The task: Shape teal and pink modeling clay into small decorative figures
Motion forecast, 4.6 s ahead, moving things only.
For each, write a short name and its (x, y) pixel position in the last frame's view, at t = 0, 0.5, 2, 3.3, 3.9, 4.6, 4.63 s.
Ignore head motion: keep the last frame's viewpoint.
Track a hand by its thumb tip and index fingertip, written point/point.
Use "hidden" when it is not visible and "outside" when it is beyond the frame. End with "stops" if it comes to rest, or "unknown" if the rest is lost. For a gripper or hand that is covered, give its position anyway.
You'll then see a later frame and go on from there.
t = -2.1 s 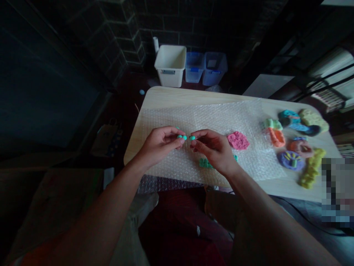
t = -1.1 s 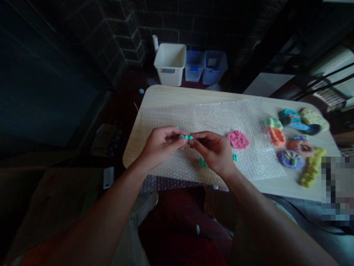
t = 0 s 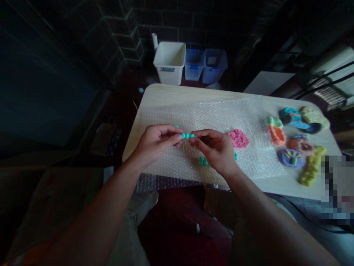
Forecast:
teal clay bead strip: (188, 136) (188, 136) (187, 137) (184, 141) (179, 147) stops
teal clay lump: (177, 126) (177, 126) (177, 126) (177, 126) (176, 124) (189, 133) (189, 133)
left hand: (185, 136)/(184, 133) (186, 137)/(185, 134) (186, 134)/(185, 137) (168, 126)/(168, 124) (176, 129)/(178, 122) (192, 137)/(190, 132) (192, 137)/(190, 132)
right hand: (189, 141)/(191, 136) (189, 141)/(190, 136) (189, 142)/(187, 139) (190, 143)/(187, 140) (185, 149)/(183, 148) (189, 141)/(186, 133) (189, 141)/(186, 133)

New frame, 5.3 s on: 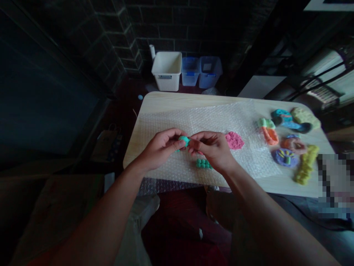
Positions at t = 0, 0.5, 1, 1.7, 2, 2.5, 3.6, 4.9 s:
teal clay lump: (184, 140) (185, 139) (159, 123) (168, 130) (170, 130) (183, 137) (167, 123) (166, 125)
small teal clay ball: hidden hidden (199, 132) (198, 135) (197, 136) (195, 138) hidden (210, 136)
left hand: (189, 143)/(188, 141) (192, 145)/(190, 141) (167, 125)/(164, 124) (172, 133)/(171, 130) (175, 133)/(174, 130) (190, 144)/(184, 138) (169, 124)/(168, 125) (170, 127)/(168, 127)
right hand: (188, 142)/(187, 143) (186, 146)/(190, 144) (199, 134)/(199, 133) (203, 127)/(199, 130) (201, 130)/(201, 138) (186, 142)/(184, 135) (200, 135)/(203, 135) (205, 124)/(207, 134)

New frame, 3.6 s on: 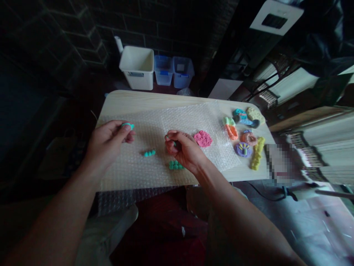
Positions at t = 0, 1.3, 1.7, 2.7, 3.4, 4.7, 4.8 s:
teal clay lump: (129, 126) (131, 129) (131, 129) (139, 134) (141, 138) (150, 141) (149, 139)
left hand: (135, 127)/(134, 128) (137, 130)/(135, 130) (137, 130)/(135, 131) (145, 135)/(146, 131) (147, 140)/(148, 135) (158, 144)/(156, 145) (157, 141)/(157, 140)
right hand: (168, 137)/(171, 136) (173, 125)/(176, 135) (174, 134)/(176, 133) (168, 140)/(165, 130) (165, 143)/(167, 134) (156, 144)/(154, 148) (157, 144)/(153, 145)

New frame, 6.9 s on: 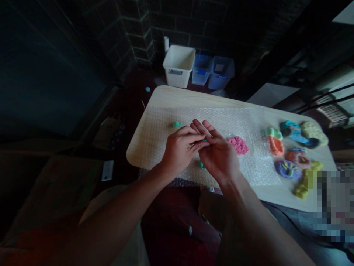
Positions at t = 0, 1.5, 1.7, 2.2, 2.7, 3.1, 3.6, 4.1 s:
teal clay bead strip: (182, 147) (182, 147) (182, 145) (181, 141) (182, 141) (181, 137) stops
small teal clay ball: hidden hidden (210, 134) (211, 135) (204, 137) (199, 139) (206, 139) (206, 145)
left hand: (207, 141)/(208, 140) (188, 131)/(186, 135) (185, 148)/(185, 142) (185, 144)/(186, 143) (185, 143)/(186, 143) (182, 139)/(186, 138) stops
right hand: (205, 138)/(205, 124) (204, 134)/(204, 137) (205, 133)/(207, 132) (202, 135)/(208, 135) (203, 134)/(202, 139) (199, 138)/(195, 136) (203, 142)/(204, 138) (198, 148)/(203, 147)

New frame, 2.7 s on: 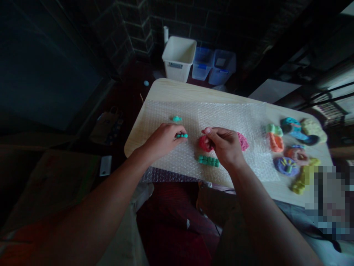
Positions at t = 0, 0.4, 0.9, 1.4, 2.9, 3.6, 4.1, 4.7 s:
small teal clay ball: (205, 133) (200, 134) (207, 134) (208, 141) hidden (196, 136) stops
right hand: (204, 129)/(203, 135) (200, 133)/(196, 131) (204, 137)/(206, 133) (199, 144)/(204, 143) (197, 133)/(192, 133) (194, 139)/(197, 132) (194, 137)/(195, 131) (193, 139)/(196, 134)

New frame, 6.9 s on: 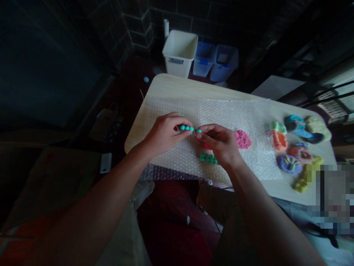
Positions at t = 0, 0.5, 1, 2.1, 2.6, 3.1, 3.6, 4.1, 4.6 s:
teal clay bead strip: (187, 129) (188, 130) (189, 131) (169, 104) (165, 104) (167, 105) (169, 106) (172, 109) (176, 110)
small teal clay ball: (199, 132) (197, 132) (196, 132) hidden (223, 125) (226, 124) (223, 125) (219, 127) (217, 131)
left hand: (190, 131)/(192, 130) (192, 134)/(194, 132) (192, 134)/(194, 132) (172, 100)/(172, 106) (168, 97)/(167, 104) (170, 97)/(168, 106) (171, 99)/(170, 107) (175, 103)/(173, 109) (178, 104)/(177, 110)
right hand: (197, 135)/(200, 130) (195, 136)/(198, 131) (193, 137)/(196, 132) (217, 119)/(212, 126) (226, 115)/(219, 124) (229, 114)/(220, 123) (225, 117)/(219, 123) (221, 121)/(217, 125) (217, 126)/(213, 127)

